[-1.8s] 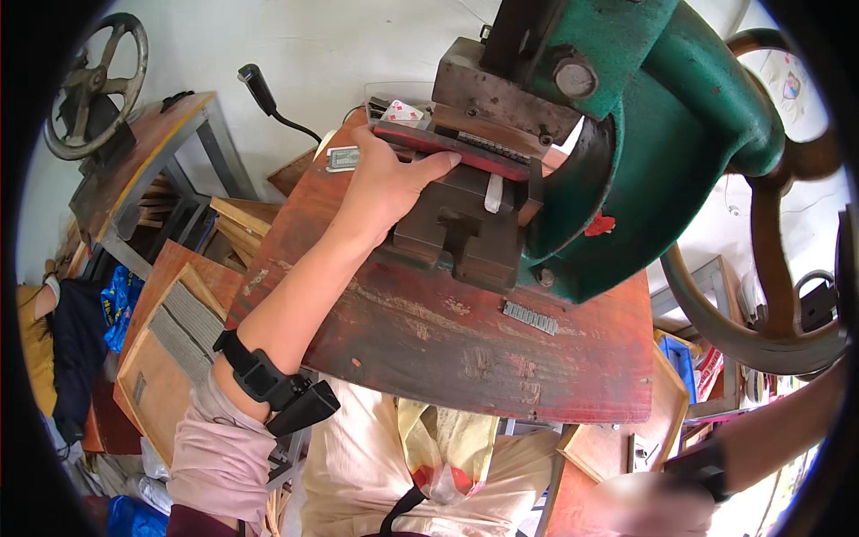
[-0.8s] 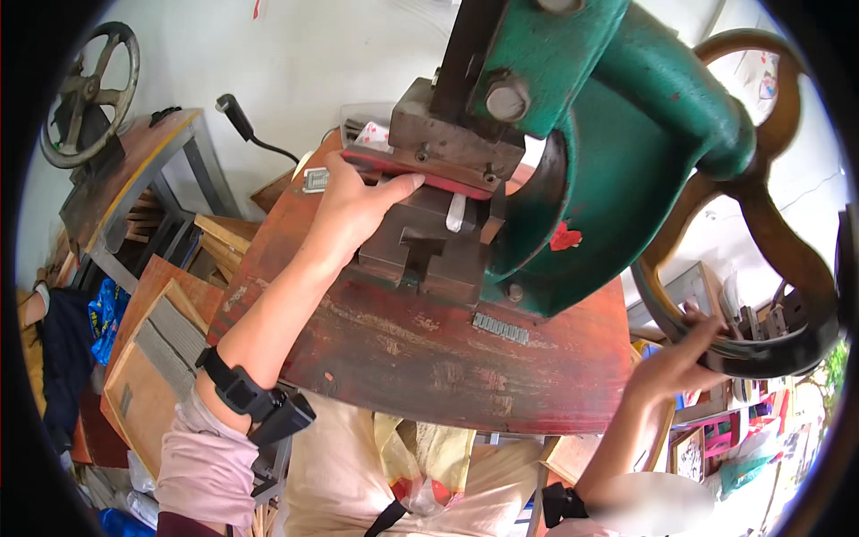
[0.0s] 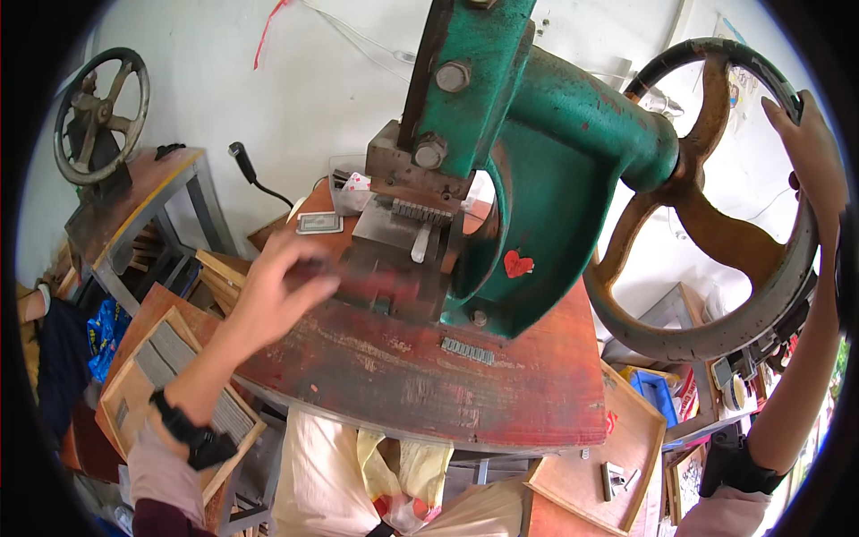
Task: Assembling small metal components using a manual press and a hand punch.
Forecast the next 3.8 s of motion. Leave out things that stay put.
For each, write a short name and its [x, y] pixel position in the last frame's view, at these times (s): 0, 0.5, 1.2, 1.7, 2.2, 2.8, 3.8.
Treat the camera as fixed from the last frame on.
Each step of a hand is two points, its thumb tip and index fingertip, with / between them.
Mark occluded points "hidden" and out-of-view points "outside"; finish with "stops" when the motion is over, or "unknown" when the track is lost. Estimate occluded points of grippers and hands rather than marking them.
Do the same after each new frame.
red flat bar: [362, 282] hidden hidden hidden hidden hidden [320, 335]
large spoked handwheel of the green press: [701, 199] [691, 192] [688, 210] [683, 204] stops
stack of metal link strips: [421, 212] [404, 217] [336, 199] [315, 356] [399, 443] [384, 446] [442, 407]
left hand: [331, 288]/[320, 258] [374, 214]/[363, 195] [320, 204]/[314, 199] [300, 358]/[294, 361] [383, 451]/[376, 454] [383, 458]/[377, 454] [417, 419]/[411, 368]
right hand: [767, 90]/[798, 100] [755, 92]/[796, 125] [777, 121]/[785, 116] [399, 435]/[404, 405] [411, 450]/[402, 440] [439, 433]/[429, 413] [461, 422]/[463, 390]

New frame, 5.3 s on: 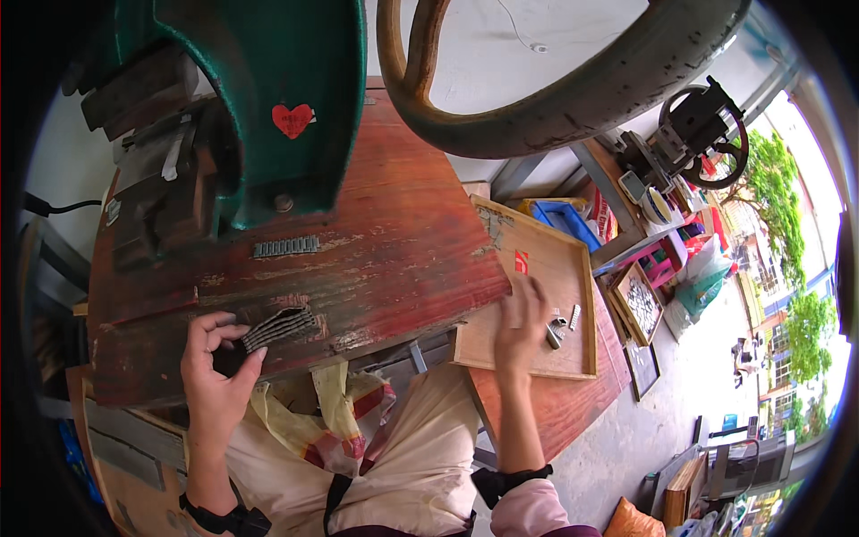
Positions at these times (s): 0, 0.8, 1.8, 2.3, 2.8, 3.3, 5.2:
stack of metal link strips: [272, 330] [276, 334] [269, 344] [271, 352] [278, 333] stops
cylindrical steel punch: [550, 336] [559, 320] [259, 332] [255, 337] [236, 348] [265, 346] [279, 346]
left hand: [258, 353]/[230, 320] [268, 360]/[219, 317] [279, 366]/[247, 343] [287, 367]/[253, 343] [287, 366]/[256, 349] [283, 364]/[256, 346] [282, 366]/[257, 355]
right hand: [503, 300]/[522, 279] [552, 320]/[553, 320] [279, 342]/[265, 308] [270, 346]/[254, 323] [272, 357]/[254, 330] [276, 361]/[270, 337] [290, 352]/[284, 327]

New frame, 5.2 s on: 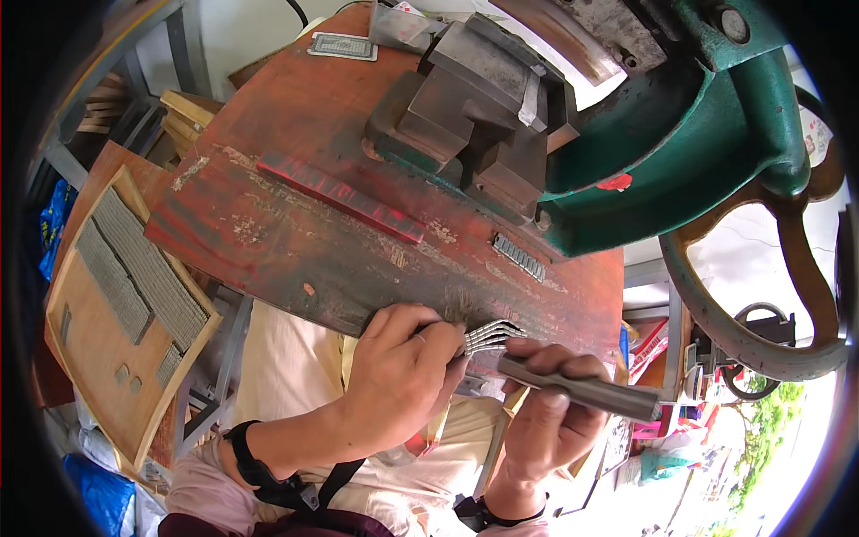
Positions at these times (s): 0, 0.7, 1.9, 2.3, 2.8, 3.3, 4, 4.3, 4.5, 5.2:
cylindrical steel punch: [578, 387] [532, 367] [474, 420] [502, 387] [486, 397] [488, 385] [615, 362] [571, 346] [602, 361] [579, 366]
left hand: [453, 360]/[456, 344] [454, 361]/[455, 343] [464, 365]/[490, 321] [464, 367]/[485, 324] [466, 365]/[481, 330] [465, 363]/[481, 332] [464, 375]/[483, 320] [463, 370]/[478, 330] stops
right hand: [540, 380]/[549, 358] [509, 372]/[514, 354] [455, 409]/[479, 395] [495, 383]/[515, 373] [477, 392]/[494, 379] [483, 382]/[503, 372] [599, 372]/[614, 330] [541, 346]/[564, 321] [557, 351]/[577, 326] [533, 360]/[552, 335]

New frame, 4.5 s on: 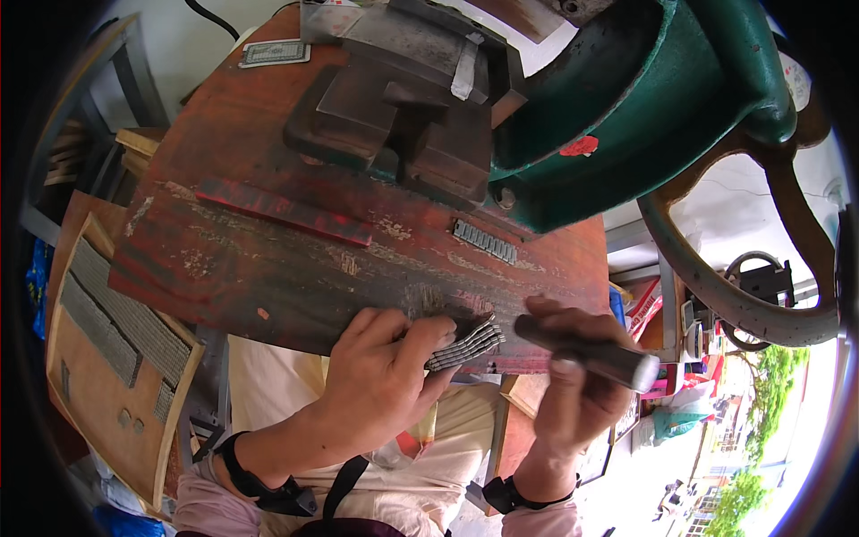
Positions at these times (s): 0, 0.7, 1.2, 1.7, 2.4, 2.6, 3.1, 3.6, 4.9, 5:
stack of metal link strips: [463, 345] [457, 346] [450, 353] [447, 354] [447, 358] [467, 348] [459, 350] [453, 352] [401, 429] [386, 416]
cylindrical steel punch: [585, 350] [560, 358] [534, 356] [528, 354] [515, 357] [574, 382] [548, 355] [547, 368] [584, 397] [563, 396]
left hand: [442, 368]/[447, 331] [442, 370]/[446, 336] [443, 371]/[444, 338] [444, 372]/[444, 339] [443, 373]/[442, 341] [443, 372]/[443, 340] [445, 371]/[445, 342] [444, 375]/[443, 338] [398, 446]/[391, 421] [382, 424]/[376, 405]
right hand: [534, 344]/[553, 315] [509, 356]/[526, 327] [494, 372]/[518, 336] [492, 365]/[509, 341] [471, 366]/[493, 334] [504, 380]/[527, 354] [514, 361]/[532, 334] [504, 364]/[526, 339] [579, 397]/[586, 381] [563, 391]/[566, 381]

